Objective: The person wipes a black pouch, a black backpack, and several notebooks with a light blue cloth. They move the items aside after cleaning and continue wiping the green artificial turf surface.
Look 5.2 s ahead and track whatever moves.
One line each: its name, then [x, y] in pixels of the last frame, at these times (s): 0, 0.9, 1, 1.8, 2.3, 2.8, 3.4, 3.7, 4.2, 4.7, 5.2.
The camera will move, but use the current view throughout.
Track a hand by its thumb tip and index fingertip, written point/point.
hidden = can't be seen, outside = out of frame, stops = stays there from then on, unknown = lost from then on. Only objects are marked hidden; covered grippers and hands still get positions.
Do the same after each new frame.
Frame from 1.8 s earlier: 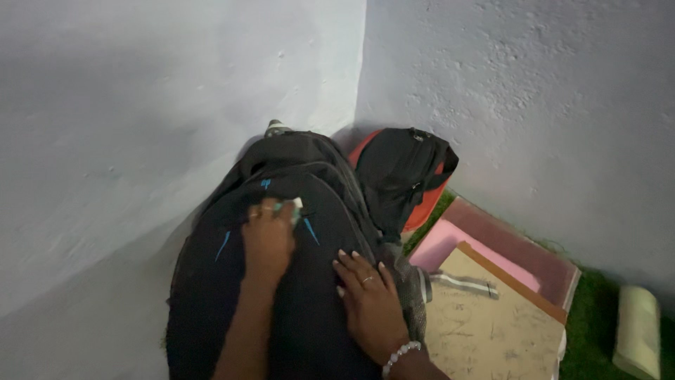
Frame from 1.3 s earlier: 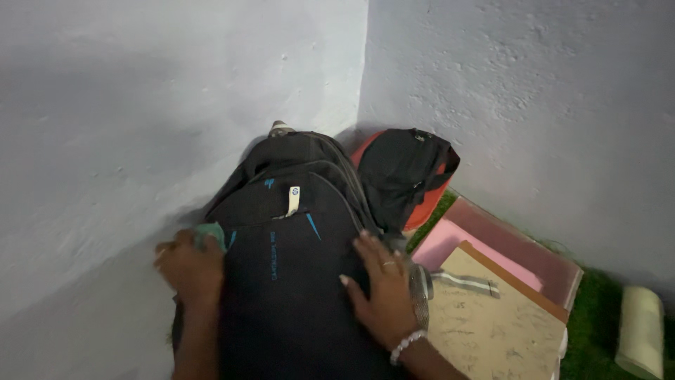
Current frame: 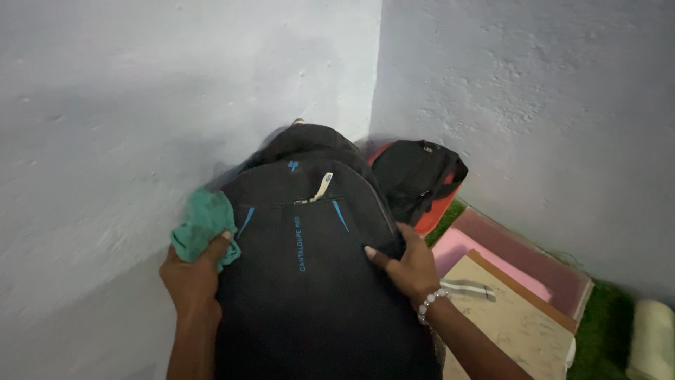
teal cleaning cloth: [206, 227] [129, 238] [112, 242] [130, 227] [177, 245] [181, 242] [162, 177] [166, 186] [142, 199] [140, 216] [191, 224]
black HP backpack: [311, 264] [281, 225] [271, 213] [229, 165] [246, 190] [243, 201] [244, 203] [243, 200] [233, 203] [215, 210] [211, 213]
left hand: [228, 237]/[207, 228] [174, 240]/[118, 235] [160, 243]/[104, 240] [163, 218]/[109, 233] [196, 239]/[158, 254] [196, 250]/[156, 264] [175, 183]/[132, 182] [170, 195]/[132, 193] [131, 205]/[113, 208] [126, 225]/[116, 229] [178, 207]/[159, 221]
right hand: [366, 252]/[392, 228] [354, 230]/[370, 198] [352, 222]/[370, 193] [313, 168]/[333, 138] [328, 188]/[344, 162] [325, 209]/[344, 161] [321, 239]/[364, 200] [321, 244]/[370, 221] [308, 249]/[341, 220] [311, 267]/[336, 224] [346, 276]/[361, 239]

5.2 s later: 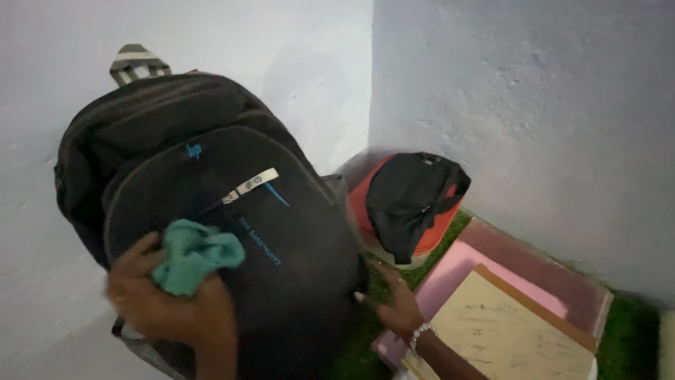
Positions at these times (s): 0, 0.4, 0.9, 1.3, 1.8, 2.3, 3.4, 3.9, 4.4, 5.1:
teal cleaning cloth: [195, 254] [335, 255] [416, 276] [448, 313] [477, 370] outside [484, 375] [452, 329] [485, 354] [478, 320]
left hand: [183, 237]/[164, 253] [326, 253]/[315, 223] [408, 281]/[408, 250] [443, 321]/[442, 289] outside/[470, 339] outside/[477, 363] outside/[488, 363] [452, 354]/[457, 318] [499, 378]/[493, 350] [480, 351]/[480, 320]
right hand: [355, 298]/[369, 258] [402, 296]/[404, 263] [433, 293]/[442, 256] [461, 332]/[467, 294] outside/[485, 352] outside/[498, 357] outside/[501, 367] outside/[499, 366] outside/[504, 375] outside/[510, 366]

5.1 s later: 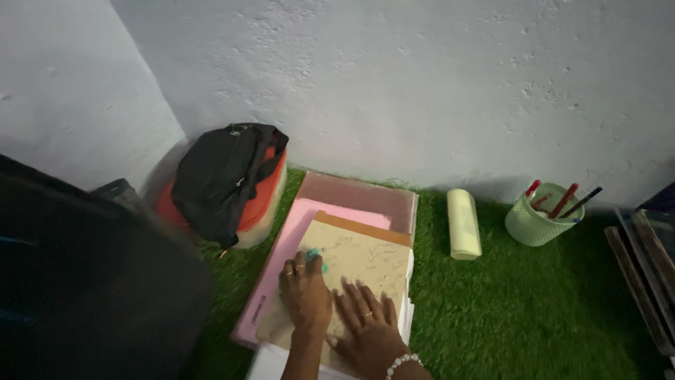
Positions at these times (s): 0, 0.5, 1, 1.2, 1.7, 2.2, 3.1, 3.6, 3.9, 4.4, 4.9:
teal cleaning cloth: [314, 260] [344, 262] [336, 248] [377, 254] [371, 252] [326, 240] [393, 241] [328, 230] [325, 240] [332, 262] [352, 293]
left hand: [322, 285]/[316, 259] [343, 287]/[346, 258] [342, 264]/[342, 242] [377, 281]/[381, 252] [359, 268]/[374, 256] [332, 264]/[331, 244] [376, 252]/[395, 242] [323, 248]/[328, 228] [325, 259]/[326, 242] [343, 291]/[335, 264] [352, 319]/[354, 298]
right hand: [326, 336]/[335, 289] [333, 339]/[345, 300] [337, 344]/[347, 306] [342, 327]/[342, 301] [352, 339]/[352, 326] [329, 343]/[340, 303] [355, 336]/[354, 319] [327, 339]/[340, 293] [328, 337]/[340, 295] [334, 345]/[351, 291] [349, 364]/[369, 304]

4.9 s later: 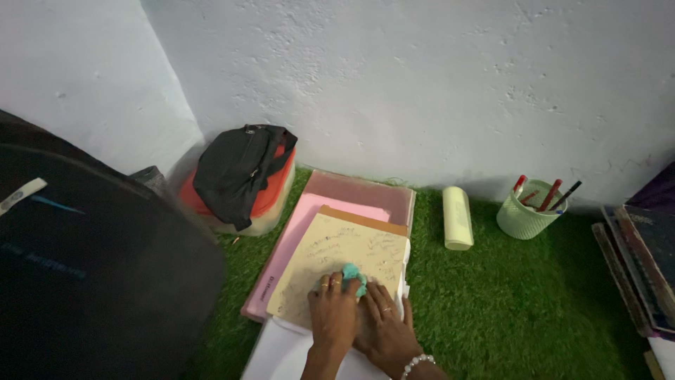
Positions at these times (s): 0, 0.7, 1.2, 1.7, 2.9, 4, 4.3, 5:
teal cleaning cloth: [353, 278] [369, 261] [369, 280] [374, 320] [346, 298] [343, 289] [310, 281] [322, 282]
left hand: [353, 301]/[355, 283] [377, 290]/[386, 267] [382, 317]/[386, 292] [384, 347]/[380, 335] [357, 328]/[353, 311] [349, 319]/[348, 298] [319, 296]/[310, 278] [327, 303]/[323, 281]
right hand: [350, 343]/[369, 290] [370, 333]/[370, 302] [398, 290]/[399, 280] [373, 299]/[368, 283] [359, 322]/[359, 290] [367, 325]/[362, 285] stops

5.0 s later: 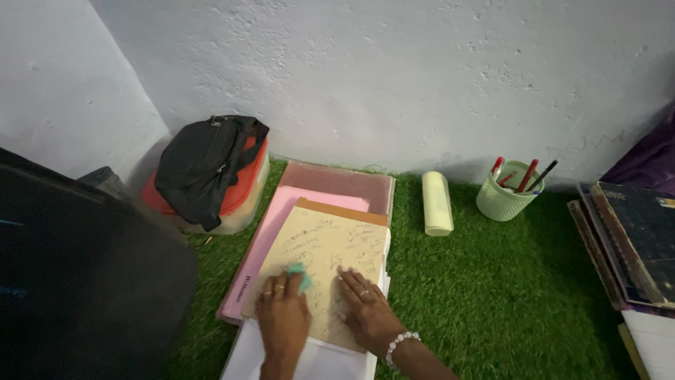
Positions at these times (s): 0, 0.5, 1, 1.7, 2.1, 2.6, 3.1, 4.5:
teal cleaning cloth: [297, 277] [277, 272] [278, 274] [282, 278] [283, 280] [313, 279] [284, 278] [333, 242]
left hand: [304, 297]/[299, 275] [291, 285]/[274, 270] [290, 287]/[272, 272] [295, 291]/[272, 274] [296, 291]/[276, 279] [330, 294]/[322, 279] [305, 294]/[288, 275] [339, 268]/[343, 231]
right hand: [342, 317]/[340, 275] [341, 318]/[341, 277] [340, 324]/[363, 273] [353, 319]/[368, 276] [353, 315]/[377, 274] [354, 316]/[389, 279] [355, 317]/[389, 280] [359, 321]/[390, 281]

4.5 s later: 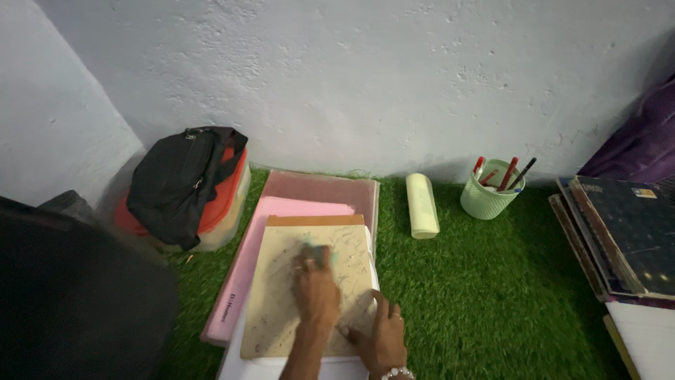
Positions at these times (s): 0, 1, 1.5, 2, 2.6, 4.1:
teal cleaning cloth: [315, 253] [281, 227] [335, 235] [344, 257] [343, 304] [307, 309]
left hand: [323, 280]/[325, 242] [290, 246]/[289, 229] [350, 264]/[360, 244] [366, 287]/[369, 271] [366, 349]/[364, 324] [340, 320]/[320, 290]
right hand: [346, 334]/[376, 289] [346, 338]/[380, 294] [344, 335]/[378, 290] [361, 323]/[376, 288] [368, 294]/[371, 287] [363, 314]/[371, 291]

